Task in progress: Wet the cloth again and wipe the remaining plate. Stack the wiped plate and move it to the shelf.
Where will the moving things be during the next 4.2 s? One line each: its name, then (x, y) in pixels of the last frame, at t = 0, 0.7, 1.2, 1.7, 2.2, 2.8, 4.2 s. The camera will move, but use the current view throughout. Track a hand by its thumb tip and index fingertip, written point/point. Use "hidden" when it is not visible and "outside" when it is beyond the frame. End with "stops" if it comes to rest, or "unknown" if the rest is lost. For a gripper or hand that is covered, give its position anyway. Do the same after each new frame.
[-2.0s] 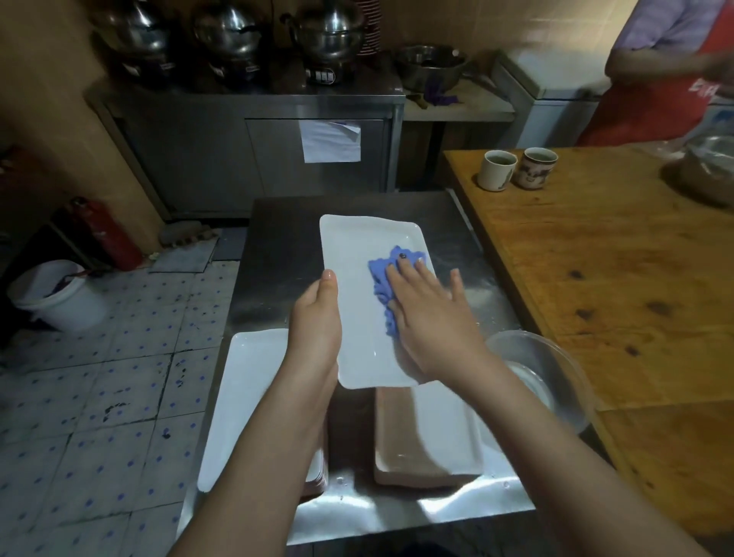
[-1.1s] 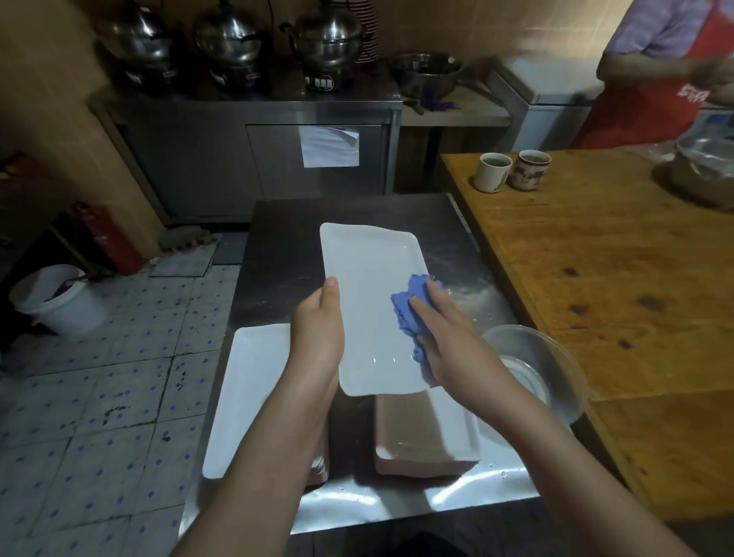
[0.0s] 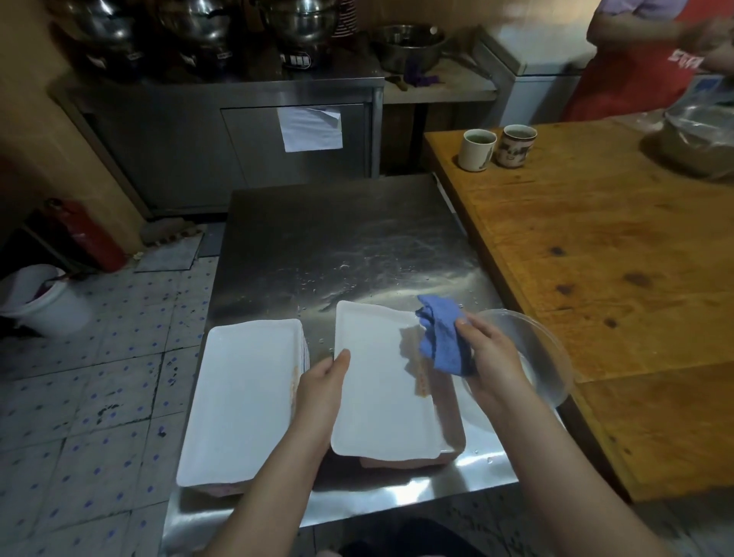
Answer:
white rectangular plate: (388, 381) (404, 380) (410, 375) stops
blue cloth: (444, 334) (453, 342) (466, 336) (489, 286) (469, 293) (471, 284) (467, 294)
left hand: (350, 350)/(361, 371) (361, 362)/(366, 385) (357, 335)/(344, 324) (394, 271)/(396, 257) (428, 244)/(430, 232) (419, 248)/(422, 236) (144, 411)/(139, 396)
right hand: (454, 321)/(447, 315) (452, 333)/(468, 319) (463, 326)/(465, 318) (491, 273)/(492, 262) (466, 282)/(469, 281) (473, 283)/(482, 267) (279, 384)/(309, 354)

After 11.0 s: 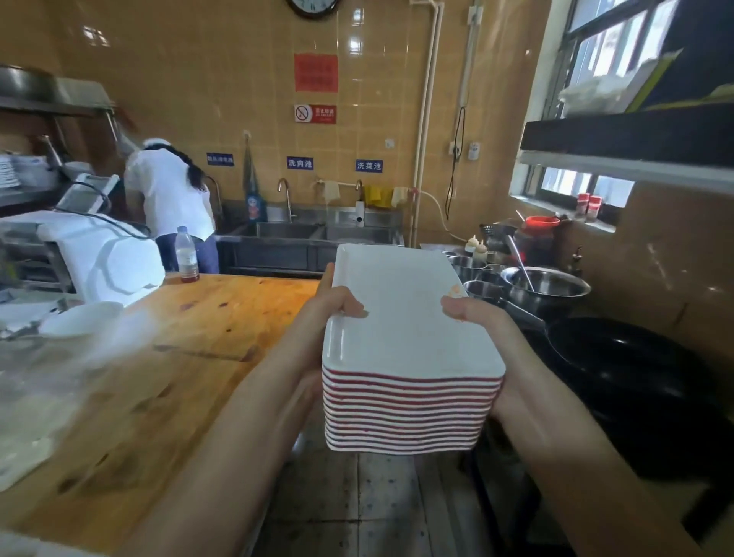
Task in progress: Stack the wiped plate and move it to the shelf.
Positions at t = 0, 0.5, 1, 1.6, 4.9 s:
stack of red-and-white rectangular plates: hidden hidden (389, 216) (370, 198) (79, 165)

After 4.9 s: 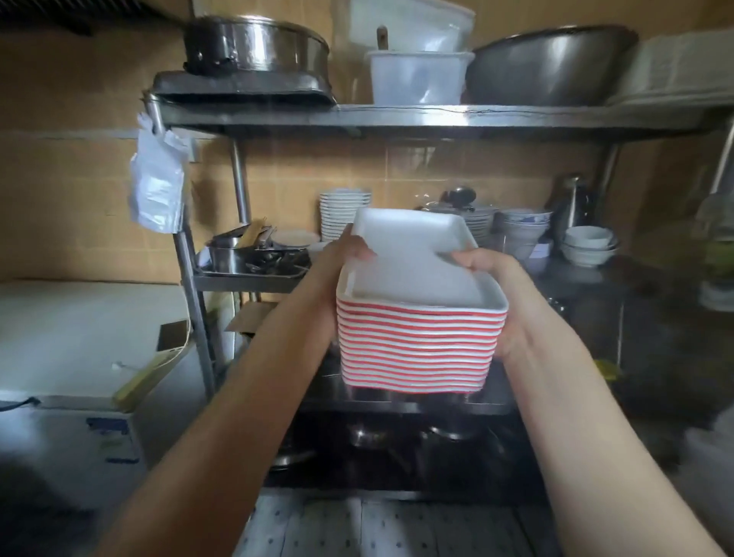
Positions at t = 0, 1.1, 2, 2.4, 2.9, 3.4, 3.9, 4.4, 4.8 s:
stack of red-and-white rectangular plates: (419, 301) (397, 229) (402, 231) (402, 242) (402, 240) (402, 236) (401, 239) (399, 236) (399, 234)
left hand: (375, 253)/(374, 233) (381, 210)/(392, 208) (387, 220)/(394, 219) (387, 232)/(395, 231) (389, 230)/(393, 231) (395, 241)/(398, 236) (395, 260)/(388, 239) (390, 255)/(385, 245) (390, 253)/(384, 247)
right hand: (446, 260)/(427, 263) (412, 213)/(408, 219) (413, 219)/(408, 222) (412, 233)/(407, 231) (416, 224)/(408, 225) (410, 252)/(409, 243) (407, 263)/(413, 249) (404, 257)/(410, 250) (403, 254)/(411, 248)

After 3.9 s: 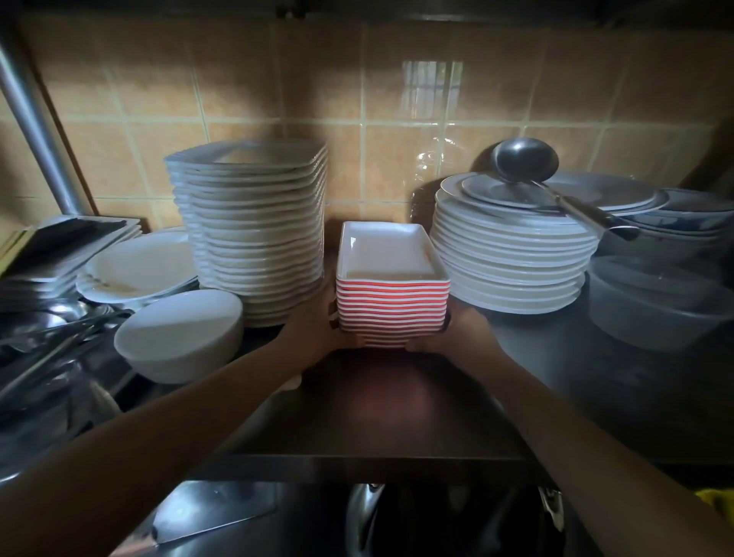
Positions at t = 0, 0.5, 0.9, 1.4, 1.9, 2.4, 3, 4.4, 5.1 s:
stack of red-and-white rectangular plates: (390, 284) (384, 264) (385, 252) (388, 243) (387, 242) (387, 242) (335, 252) hidden hidden
left hand: (372, 346)/(357, 279) (362, 312)/(352, 283) (364, 297)/(353, 278) (363, 284)/(348, 267) (367, 285)/(350, 265) (375, 290)/(376, 275) (327, 232)/(325, 213) unknown
right hand: (404, 349)/(418, 301) (396, 320)/(410, 295) (394, 303)/(412, 283) (396, 289)/(416, 277) (396, 286)/(415, 276) (400, 275)/(411, 287) (409, 247)/(438, 239) unknown

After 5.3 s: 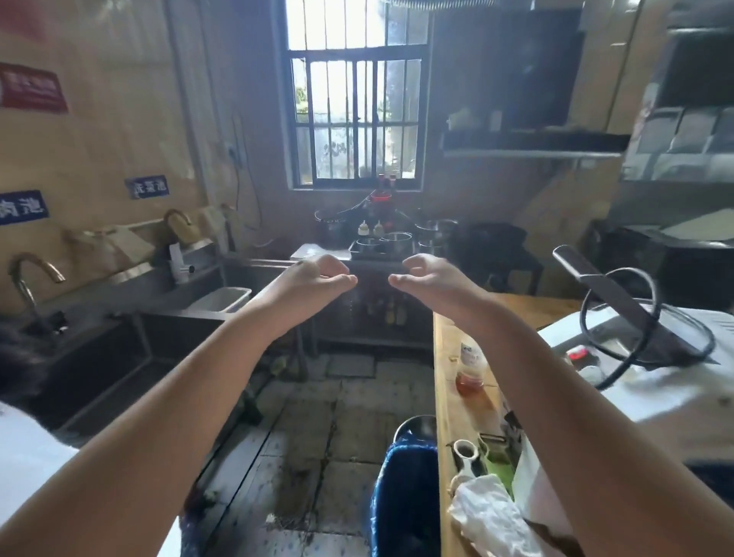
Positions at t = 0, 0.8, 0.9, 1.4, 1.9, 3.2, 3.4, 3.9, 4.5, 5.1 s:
left hand: (355, 278)/(351, 287) (385, 251)/(389, 240) (379, 241)/(382, 236) (375, 215)/(378, 215) (415, 209)/(418, 211) (525, 198)/(530, 201) (557, 199)/(562, 202) (638, 194)/(639, 198) outside outside
right hand: (387, 274)/(398, 261) (410, 251)/(424, 242) (402, 244)/(415, 242) (389, 216)/(396, 219) (433, 212)/(437, 216) (538, 200)/(546, 205) (569, 202)/(578, 206) (656, 201)/(663, 207) outside outside

